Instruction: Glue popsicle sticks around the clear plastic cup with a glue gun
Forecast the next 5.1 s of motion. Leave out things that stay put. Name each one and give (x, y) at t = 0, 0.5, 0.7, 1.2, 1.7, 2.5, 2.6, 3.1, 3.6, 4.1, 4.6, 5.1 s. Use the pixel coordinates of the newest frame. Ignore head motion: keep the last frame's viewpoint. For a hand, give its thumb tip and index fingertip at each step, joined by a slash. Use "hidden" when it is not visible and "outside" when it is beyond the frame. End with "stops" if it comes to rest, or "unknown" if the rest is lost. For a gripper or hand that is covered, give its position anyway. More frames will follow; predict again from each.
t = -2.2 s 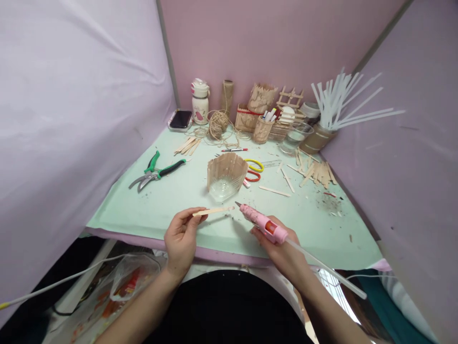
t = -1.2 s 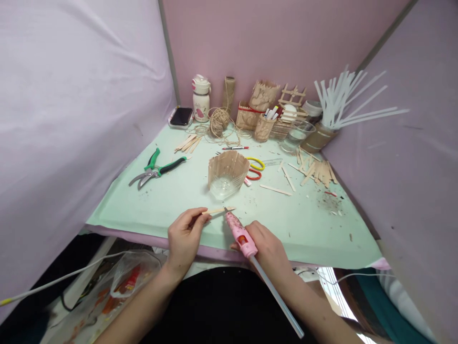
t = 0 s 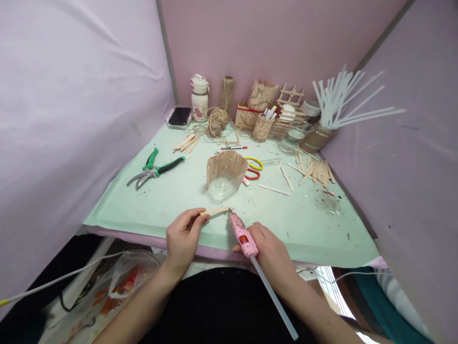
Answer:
pink hot glue gun: (244, 237) (245, 236) (245, 235) (246, 233) (246, 234) (258, 225) (257, 225) (258, 224) stops
right hand: (237, 238)/(250, 247) (238, 240)/(250, 246) (237, 239)/(251, 246) (238, 238)/(250, 243) (236, 238)/(249, 244) (249, 228)/(241, 219) (247, 228)/(238, 218) (249, 227)/(240, 219) (249, 226)/(239, 216) (249, 225)/(239, 212) (250, 223)/(242, 211) (250, 228)/(240, 217)

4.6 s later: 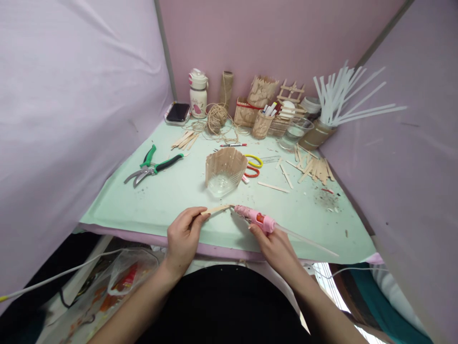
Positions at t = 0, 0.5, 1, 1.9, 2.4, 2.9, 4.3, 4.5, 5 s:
pink hot glue gun: (259, 219) (260, 222) (260, 222) (259, 221) (260, 219) (261, 216) (265, 212) (284, 214) (312, 217)
wooden popsicle stick: (216, 209) (216, 209) (218, 214) (219, 213) (220, 213) (221, 213) (221, 213) (210, 212) (196, 188)
left hand: (204, 213)/(207, 211) (204, 213)/(206, 211) (207, 221)/(212, 217) (208, 224)/(215, 219) (208, 224)/(215, 219) (210, 223)/(216, 220) (207, 224)/(213, 221) (196, 218)/(200, 215) (188, 186)/(193, 185)
right hand: (250, 221)/(242, 209) (249, 225)/(240, 214) (251, 226)/(241, 226) (249, 225)/(246, 241) (251, 222)/(250, 239) (253, 218)/(253, 235) (258, 214)/(250, 220) (274, 215)/(268, 207) (313, 225)/(319, 223)

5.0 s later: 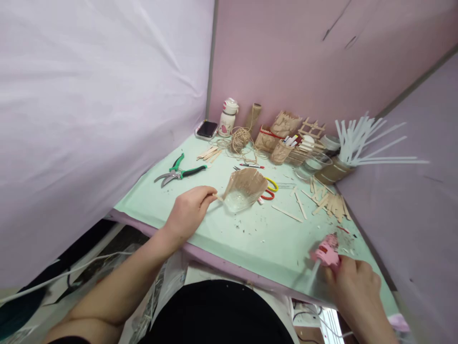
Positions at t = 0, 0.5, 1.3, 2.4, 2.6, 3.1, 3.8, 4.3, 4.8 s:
wooden popsicle stick: (220, 198) (227, 189) (233, 185) (227, 192) (228, 194) stops
left hand: (215, 195)/(218, 195) (225, 191)/(227, 192) (229, 189)/(231, 186) (225, 188)/(232, 189) (225, 188)/(231, 189) (226, 189)/(229, 192) (227, 192)/(227, 192) stops
right hand: (327, 261)/(333, 262) (322, 261)/(331, 255) (238, 183)/(240, 185) (234, 187)/(234, 190) (235, 187)/(236, 191) (239, 190)/(238, 194) (241, 192)/(241, 196) (238, 189)/(239, 194) (239, 188)/(239, 192)

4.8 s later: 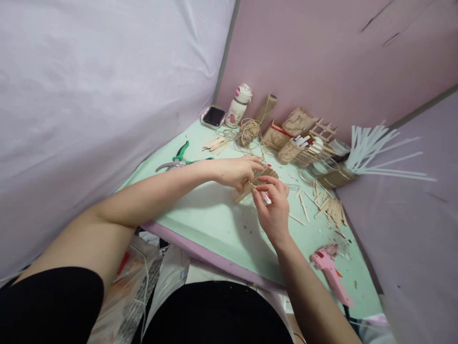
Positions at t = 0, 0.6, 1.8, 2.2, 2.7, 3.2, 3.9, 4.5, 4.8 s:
wooden popsicle stick: (244, 194) (244, 194) (255, 184) (256, 186) (256, 187) (260, 187) (260, 188) (261, 189) (266, 190)
clear plastic cup partly covered with popsicle sticks: (258, 185) (258, 185) (262, 184) (263, 186) (264, 186) (265, 187) (268, 190) stops
left hand: (242, 190)/(243, 191) (242, 192)/(243, 191) (254, 178)/(246, 182) (257, 182)/(249, 185) (257, 183)/(250, 186) (255, 174)/(250, 186) (263, 202)/(261, 195) (264, 203)/(261, 198) (263, 199)/(260, 190)
right hand: (255, 188)/(254, 192) (256, 189)/(254, 191) (273, 199)/(268, 204) (274, 201)/(271, 207) (273, 203)/(272, 209) (274, 203)/(272, 210) (269, 197)/(268, 194) (268, 198)/(267, 196) (278, 203)/(280, 195)

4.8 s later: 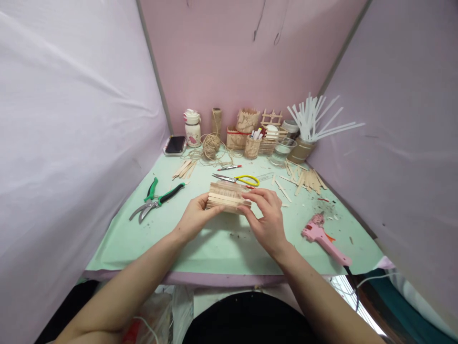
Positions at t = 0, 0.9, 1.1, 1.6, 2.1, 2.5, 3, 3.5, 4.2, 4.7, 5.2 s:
left hand: (227, 206)/(227, 198) (224, 202)/(223, 204) (224, 202)/(223, 203) (221, 196)/(221, 197) (221, 206)/(222, 209) (214, 226)/(215, 180) (220, 222)/(222, 191) (220, 221)/(222, 194) stops
right hand: (241, 204)/(240, 196) (241, 211)/(240, 207) (241, 211)/(240, 207) (243, 213)/(249, 197) (250, 211)/(254, 200) (236, 214)/(238, 198) (226, 213)/(220, 201) (225, 214)/(220, 202) (222, 217)/(218, 196) (221, 214)/(214, 197) (225, 212)/(213, 198)

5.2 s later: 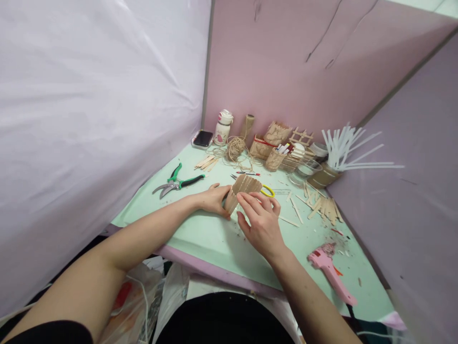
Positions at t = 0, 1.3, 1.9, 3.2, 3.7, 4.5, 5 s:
left hand: (230, 218)/(237, 195) (229, 219)/(238, 194) (227, 206)/(232, 196) (235, 210)/(235, 187) (230, 189)/(231, 175) (231, 189)/(230, 175) (230, 186)/(228, 171)
right hand: (242, 210)/(235, 194) (246, 210)/(266, 180) (253, 216)/(269, 188) (319, 210)/(321, 208) (308, 197)/(311, 195) (300, 203)/(300, 200) (292, 208)/(292, 212)

